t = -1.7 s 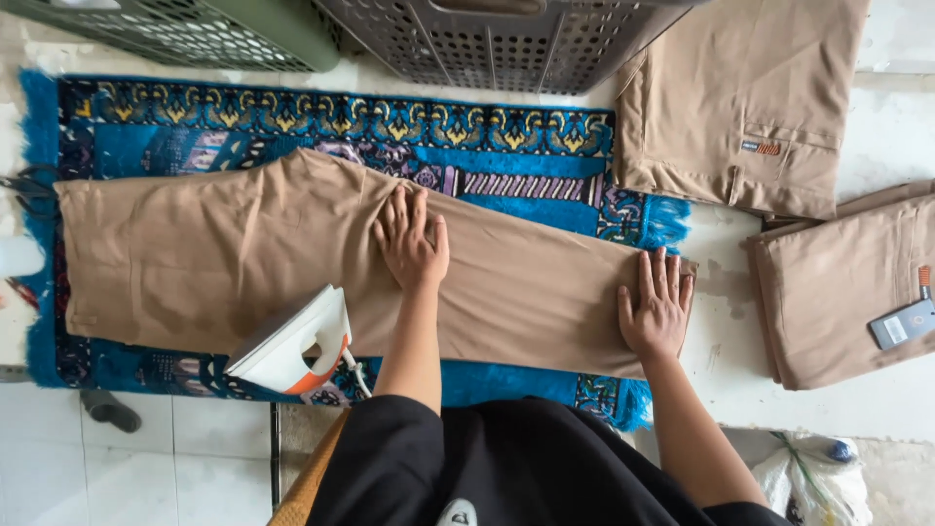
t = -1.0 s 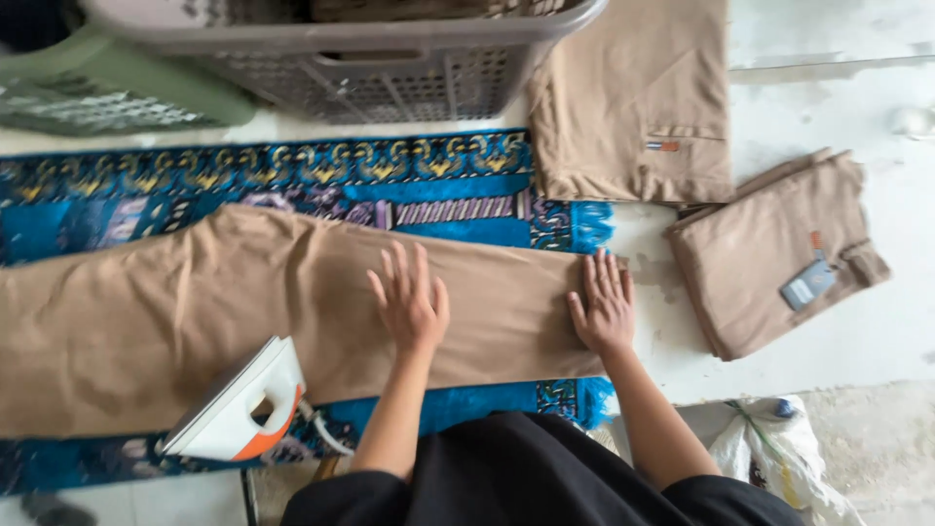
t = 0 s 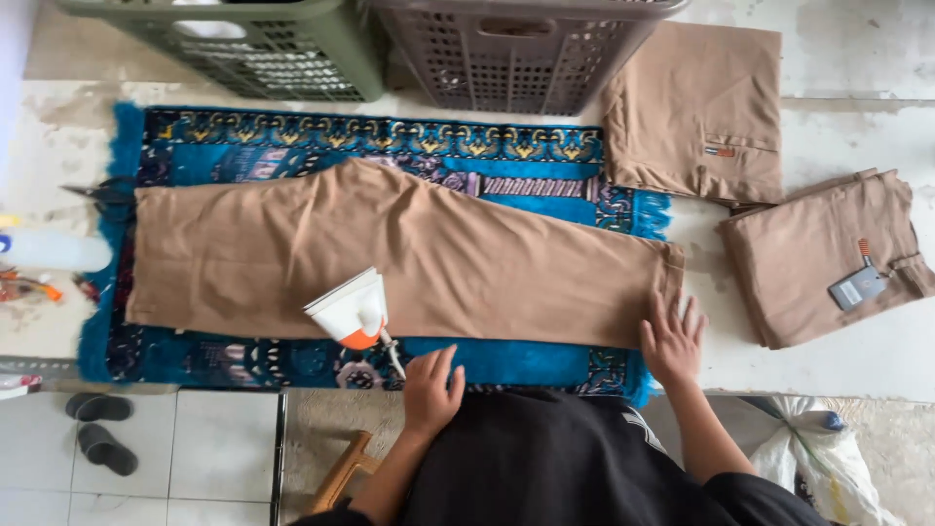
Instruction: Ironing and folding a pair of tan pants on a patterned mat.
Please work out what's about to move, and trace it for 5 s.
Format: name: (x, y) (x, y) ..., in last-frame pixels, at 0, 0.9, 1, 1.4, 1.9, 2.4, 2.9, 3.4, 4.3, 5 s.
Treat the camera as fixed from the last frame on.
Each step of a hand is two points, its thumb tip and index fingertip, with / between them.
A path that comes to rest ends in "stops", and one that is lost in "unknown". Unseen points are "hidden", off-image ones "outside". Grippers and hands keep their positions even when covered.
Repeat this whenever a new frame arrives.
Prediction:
white and orange clothes iron: (352, 311) (347, 310) (358, 314) (551, 323) (641, 323) (653, 301) (649, 312) (648, 305) (636, 305) (611, 278)
left hand: (463, 368)/(458, 345) (372, 333)/(370, 335) (378, 325)/(379, 332) (570, 334)/(550, 351) (601, 316)/(582, 294) (562, 325)/(560, 291) (560, 328)/(549, 291) (559, 327)/(551, 290) (563, 252)/(566, 221) (559, 254)/(561, 219)
right hand: (642, 322)/(657, 291) (572, 507)/(581, 490) (576, 465)/(589, 451) (537, 377)/(570, 339) (646, 315)/(669, 297) (654, 293)/(676, 276) (649, 306)/(672, 293) (652, 294)/(675, 284) (631, 313)/(653, 276) (608, 295)/(626, 252)

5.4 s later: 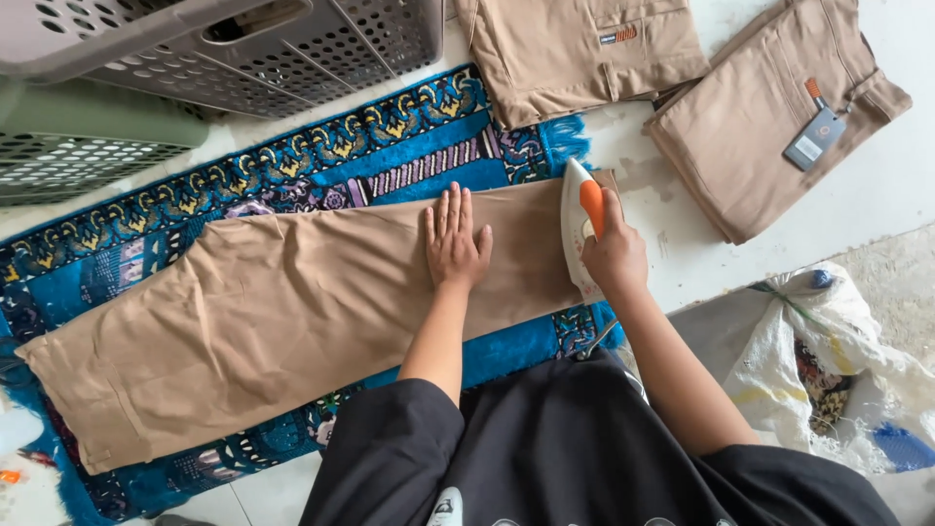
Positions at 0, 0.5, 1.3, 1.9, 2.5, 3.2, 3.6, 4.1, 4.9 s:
white and orange clothes iron: (584, 226) (590, 231) (598, 243) (599, 239) (592, 229) (557, 256) (549, 215) (552, 231) (550, 254)
left hand: (487, 230)/(465, 191) (486, 231)/(465, 190) (489, 230)/(467, 190) (489, 230)/(467, 189) (511, 276)/(488, 243) (466, 325)/(435, 296) (446, 328)/(415, 303) stops
right hand: (589, 239)/(604, 187) (597, 244)/(611, 195) (602, 256)/(618, 209) (604, 247)/(620, 201) (597, 237)/(609, 189) (580, 260)/(540, 240) (569, 224)/(560, 196) (575, 225)/(561, 209) (572, 262)/(576, 236)

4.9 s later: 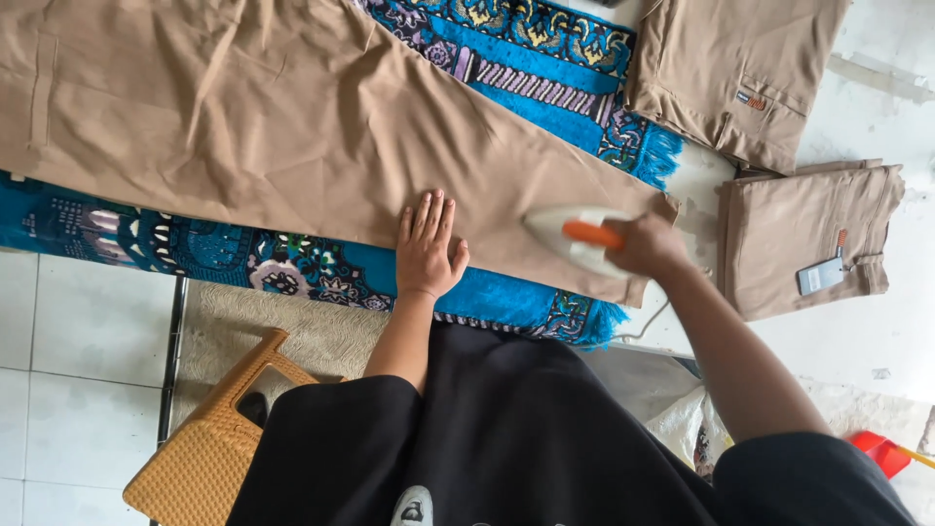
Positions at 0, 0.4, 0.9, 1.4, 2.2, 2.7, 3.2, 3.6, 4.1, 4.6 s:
white and orange clothes iron: (584, 238) (600, 187) (586, 187) (597, 193) (611, 184) (578, 253) (569, 221) (558, 219) (563, 263) (543, 261)
left hand: (464, 243)/(453, 199) (463, 244)/(453, 199) (462, 243)/(452, 198) (461, 243)/(451, 198) (461, 243)/(450, 198) (460, 244)/(449, 198) (461, 243)/(450, 198) (458, 242)/(448, 198) (453, 232)/(440, 196) (445, 237)/(435, 201)
right hand: (602, 254)/(615, 237) (620, 195)/(624, 167) (602, 203)/(607, 178) (616, 207)/(620, 182) (628, 196)/(633, 166) (601, 260)/(602, 242) (591, 238)/(594, 215) (580, 229)/(585, 211) (586, 276)/(579, 259) (567, 271)/(558, 256)

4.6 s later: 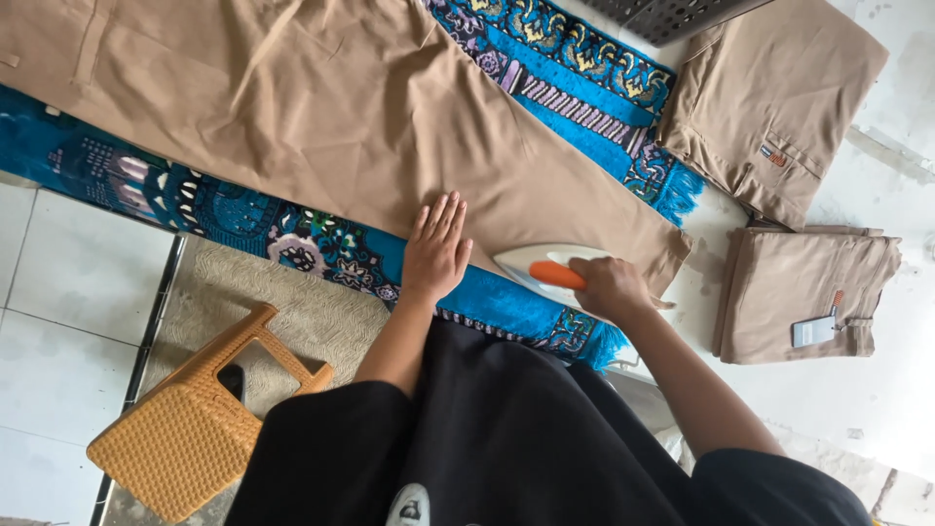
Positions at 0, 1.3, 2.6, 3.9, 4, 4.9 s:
white and orange clothes iron: (557, 276) (602, 207) (649, 229) (634, 218) (634, 212) (643, 330)
left hand: (470, 238)/(466, 201) (434, 241)/(418, 198) (432, 240)/(417, 198) (430, 240)/(415, 199) (430, 240)/(415, 199) (435, 239)/(423, 196)
right hand: (579, 289)/(572, 273) (618, 222)/(622, 193) (664, 236)/(674, 215) (651, 229)/(662, 206) (647, 225)/(658, 200) (645, 323)/(671, 333)

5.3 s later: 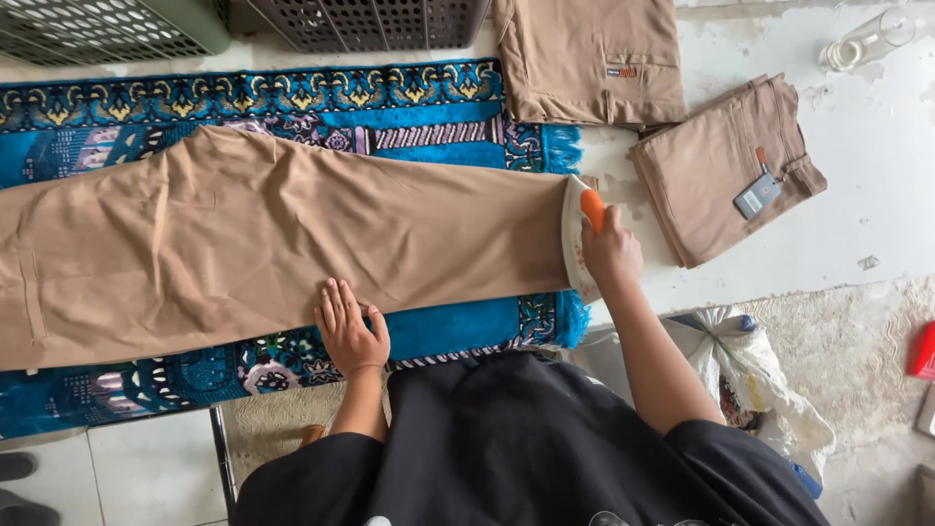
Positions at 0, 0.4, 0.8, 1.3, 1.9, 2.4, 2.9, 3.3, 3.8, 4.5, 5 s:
white and orange clothes iron: (586, 235) (639, 313) (582, 283) (509, 279) (500, 276) (491, 279) (494, 281) (522, 280) (525, 280) (486, 302) (501, 301)
left hand: (371, 309)/(342, 281) (372, 310)/(342, 281) (371, 309)/(343, 281) (325, 333)/(316, 297) (291, 348)/(292, 310) (292, 346)/(288, 308) (294, 339)/(288, 305) (295, 327)/(290, 301) (308, 338)/(288, 303) stops
right hand: (583, 223)/(607, 220) (638, 300)/(660, 300) (596, 268)/(595, 271) (537, 250)/(530, 264) (523, 243)/(518, 259) (516, 234)/(515, 254) (524, 250)/(524, 265) (557, 252)/(544, 265) (561, 255)/(552, 267) (515, 272)/(502, 285) (530, 279)/(518, 285)

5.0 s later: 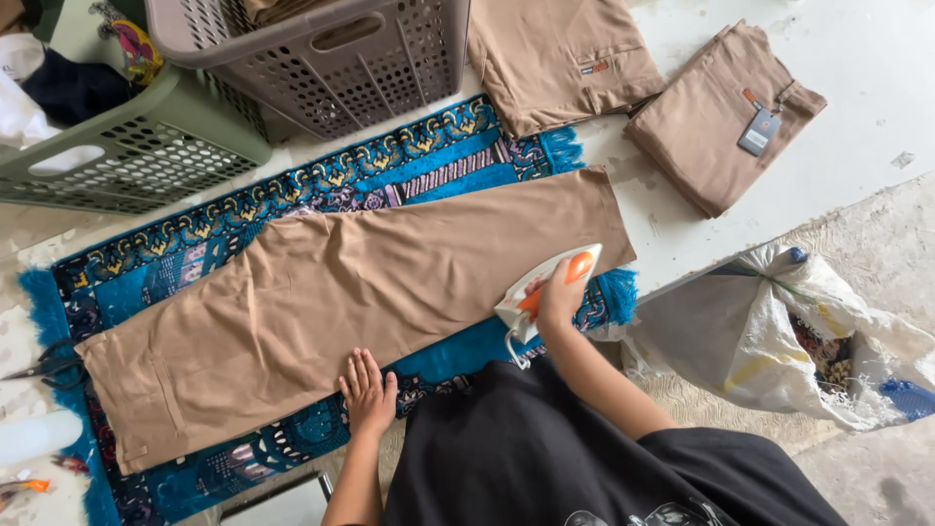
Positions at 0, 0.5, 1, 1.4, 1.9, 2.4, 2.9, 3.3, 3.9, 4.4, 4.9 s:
white and orange clothes iron: (546, 289) (597, 276) (579, 224) (595, 208) (566, 232) (559, 260) (533, 292) (510, 291) (459, 288) (446, 307) (428, 291)
left hand: (391, 372)/(363, 349) (392, 373)/(364, 350) (381, 380)/(362, 358) (388, 430)/(362, 420) (434, 524)/outside (457, 480)/(468, 488) (470, 476)/(478, 481) (461, 475)/(463, 482) (352, 419)/(345, 417) (320, 338)/(331, 373) (264, 392)/(263, 395)
right hand: (567, 262)/(558, 272) (594, 258)/(596, 264) (572, 204)/(592, 209) (590, 192)/(606, 190) (569, 240)/(563, 222) (563, 256)/(557, 242) (529, 300)/(540, 279) (508, 297)/(518, 277) (450, 288)/(460, 272) (440, 309)/(449, 292) (421, 292)/(436, 278)

